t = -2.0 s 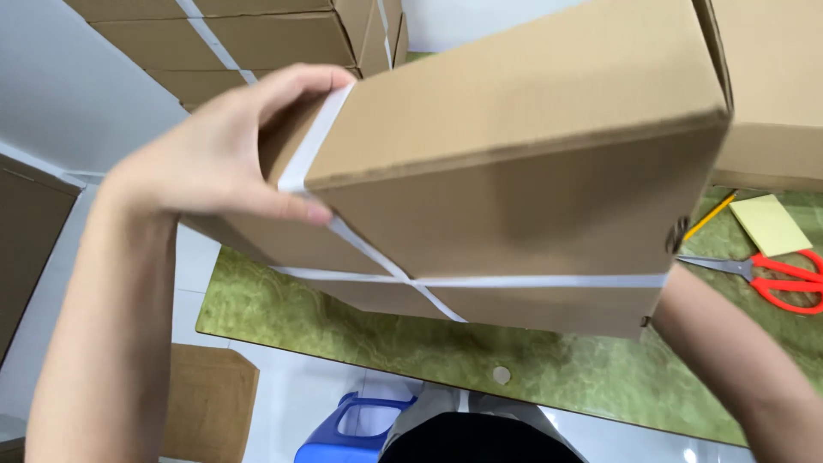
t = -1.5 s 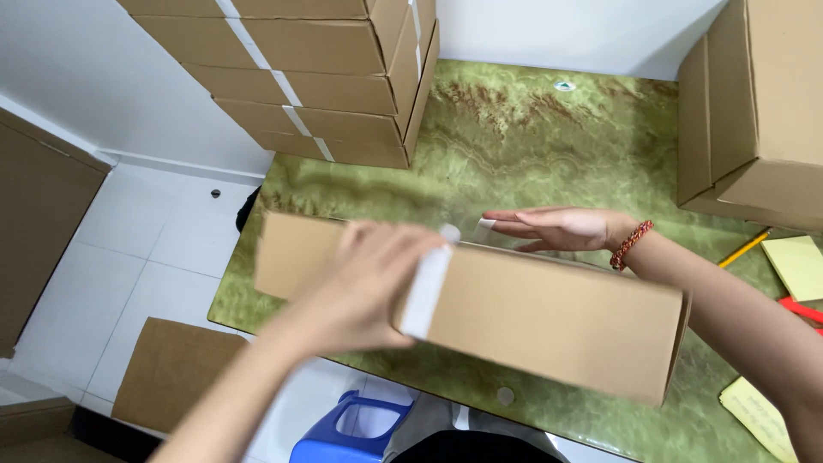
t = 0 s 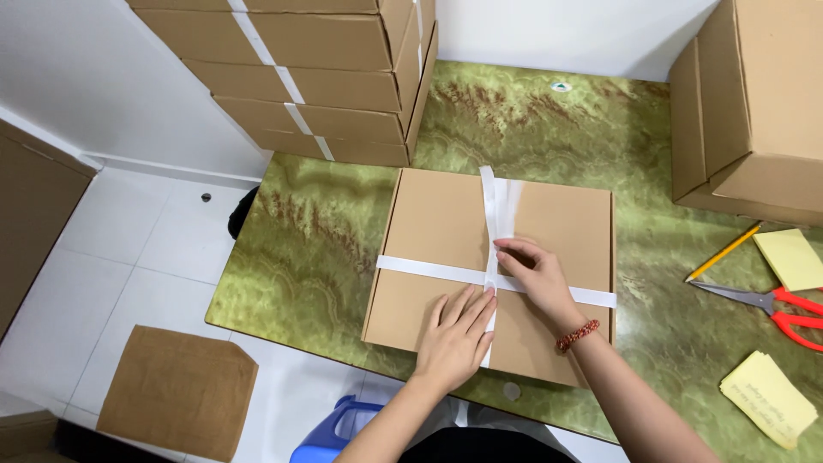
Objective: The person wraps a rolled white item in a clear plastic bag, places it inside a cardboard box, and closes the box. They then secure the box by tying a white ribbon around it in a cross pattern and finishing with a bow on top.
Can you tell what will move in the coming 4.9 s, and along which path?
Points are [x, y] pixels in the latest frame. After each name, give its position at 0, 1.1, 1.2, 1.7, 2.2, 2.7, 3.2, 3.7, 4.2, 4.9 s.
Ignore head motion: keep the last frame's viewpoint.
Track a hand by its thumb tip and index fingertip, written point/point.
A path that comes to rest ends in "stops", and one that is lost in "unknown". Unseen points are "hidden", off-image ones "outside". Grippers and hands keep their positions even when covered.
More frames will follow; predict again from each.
left hand: [492, 329]/[495, 298] [487, 309]/[490, 303] [489, 300]/[489, 290] [492, 265]/[491, 268] [496, 260]/[491, 258] [497, 262]/[492, 262] [492, 264]/[487, 266] stops
right hand: [498, 256]/[491, 247] [494, 294]/[495, 283] [502, 291]/[502, 281] [495, 297]/[498, 287] [474, 301]/[478, 291] [466, 297]/[470, 286] [609, 290]/[612, 315] [613, 299]/[607, 309] [612, 279]/[604, 288] [575, 234]/[591, 224]

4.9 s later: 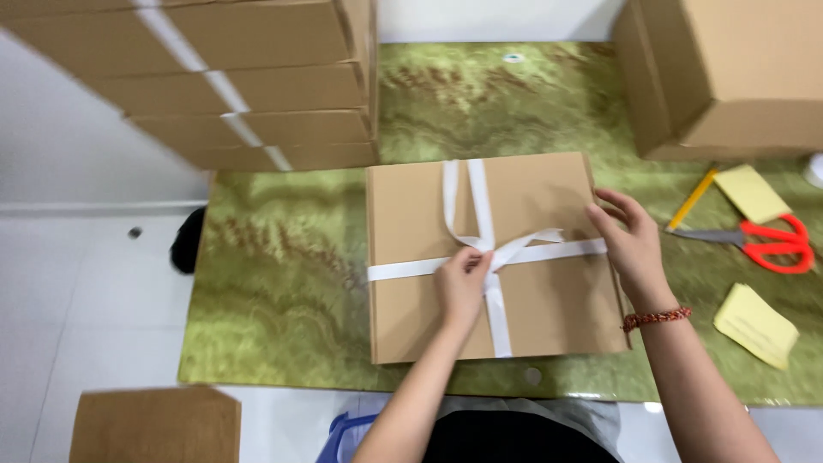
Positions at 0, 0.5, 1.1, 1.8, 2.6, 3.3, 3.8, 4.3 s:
left hand: [489, 255]/[488, 258] [468, 268]/[475, 274] [482, 264]/[485, 266] [493, 260]/[489, 264] [487, 266]/[488, 262] stops
right hand: [577, 208]/[587, 195] [374, 266]/[375, 263] [382, 250]/[383, 251] [544, 191]/[550, 173] [465, 243]/[478, 242] [540, 236]/[543, 218] [567, 239]/[570, 225] [494, 265]/[498, 265]

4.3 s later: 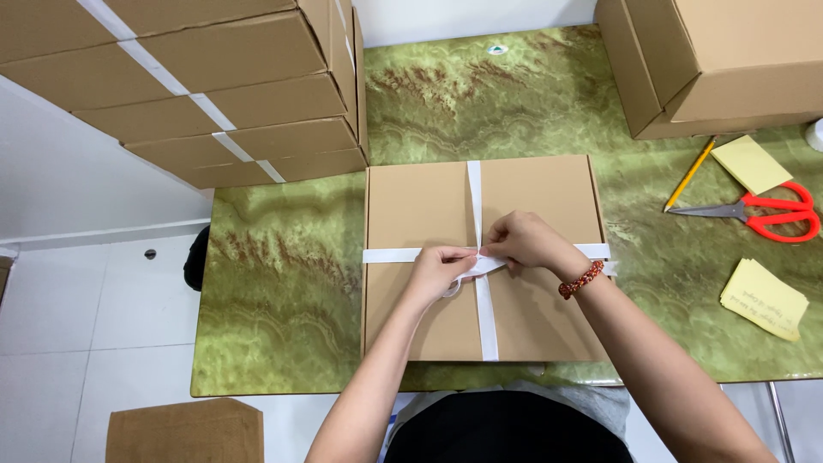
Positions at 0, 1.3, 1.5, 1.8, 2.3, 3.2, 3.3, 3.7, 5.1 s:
left hand: [482, 264]/[482, 251] [417, 255]/[425, 230] [472, 269]/[473, 250] [462, 258]/[461, 256] [453, 254]/[452, 257] [454, 254]/[441, 255] [452, 254]/[440, 255] [439, 267]/[432, 267] [488, 238]/[487, 253]
right hand: [485, 257]/[490, 258] [483, 257]/[484, 254] [484, 256]/[487, 253] [485, 256]/[487, 254] [496, 261]/[506, 262] [495, 257]/[512, 270] [490, 266]/[510, 275] [485, 270]/[500, 278] [494, 272]/[502, 280]

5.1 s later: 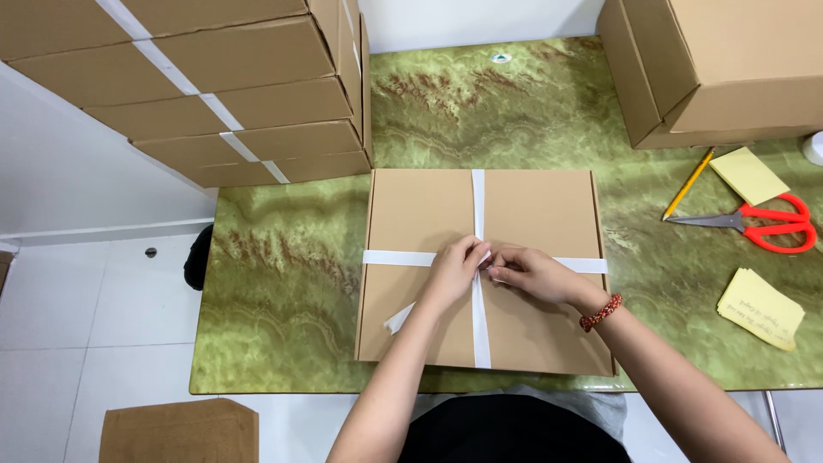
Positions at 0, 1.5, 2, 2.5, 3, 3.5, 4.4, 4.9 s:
left hand: [489, 241]/[487, 256] [479, 259]/[486, 254] [479, 264]/[486, 256] [483, 268]/[478, 255] [475, 267]/[493, 261] [478, 266]/[492, 263] [479, 263]/[490, 257] [487, 274]/[498, 275]
right hand: [494, 274]/[502, 282] [486, 274]/[478, 257] [485, 271]/[477, 255] [487, 275]/[492, 248] [488, 274]/[494, 242] [489, 274]/[493, 243] [492, 278]/[496, 248] [496, 275]/[487, 255]

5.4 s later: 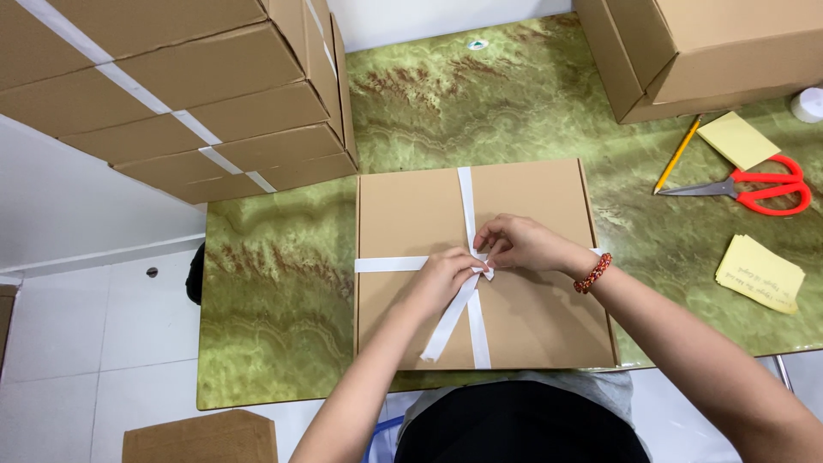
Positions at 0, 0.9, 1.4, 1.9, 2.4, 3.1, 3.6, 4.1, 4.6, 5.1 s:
left hand: [477, 272]/[487, 268] [469, 270]/[482, 264] [457, 255]/[467, 245] [464, 264]/[477, 256] [467, 269]/[480, 263] [420, 267]/[430, 256] [470, 262]/[471, 256] stops
right hand: [489, 268]/[477, 249] [495, 246]/[486, 241] [491, 269]/[485, 255] [483, 243]/[472, 244] [486, 250]/[490, 257] [535, 249]/[535, 247] [486, 260]/[480, 246] [492, 251]/[490, 251] [486, 264]/[486, 254] [472, 258]/[481, 256]

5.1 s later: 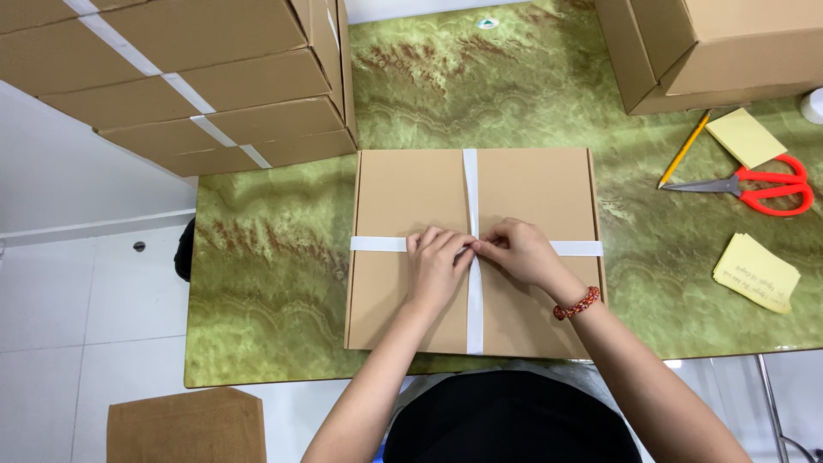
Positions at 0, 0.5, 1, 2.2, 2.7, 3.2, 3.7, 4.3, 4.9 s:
left hand: [470, 250]/[475, 246] [471, 252]/[469, 249] [471, 254]/[469, 245] [447, 233]/[446, 233] [437, 234]/[440, 227] [471, 257]/[477, 236] [496, 243]/[500, 221] [436, 280]/[427, 255] [432, 296]/[419, 291]
right hand: [474, 247]/[483, 246] [495, 251]/[503, 252] [514, 276]/[518, 279] [509, 232]/[505, 226] [522, 221]/[522, 239] [516, 265]/[516, 267] [514, 276]/[514, 276] [472, 256]/[470, 245] [465, 251]/[468, 248]

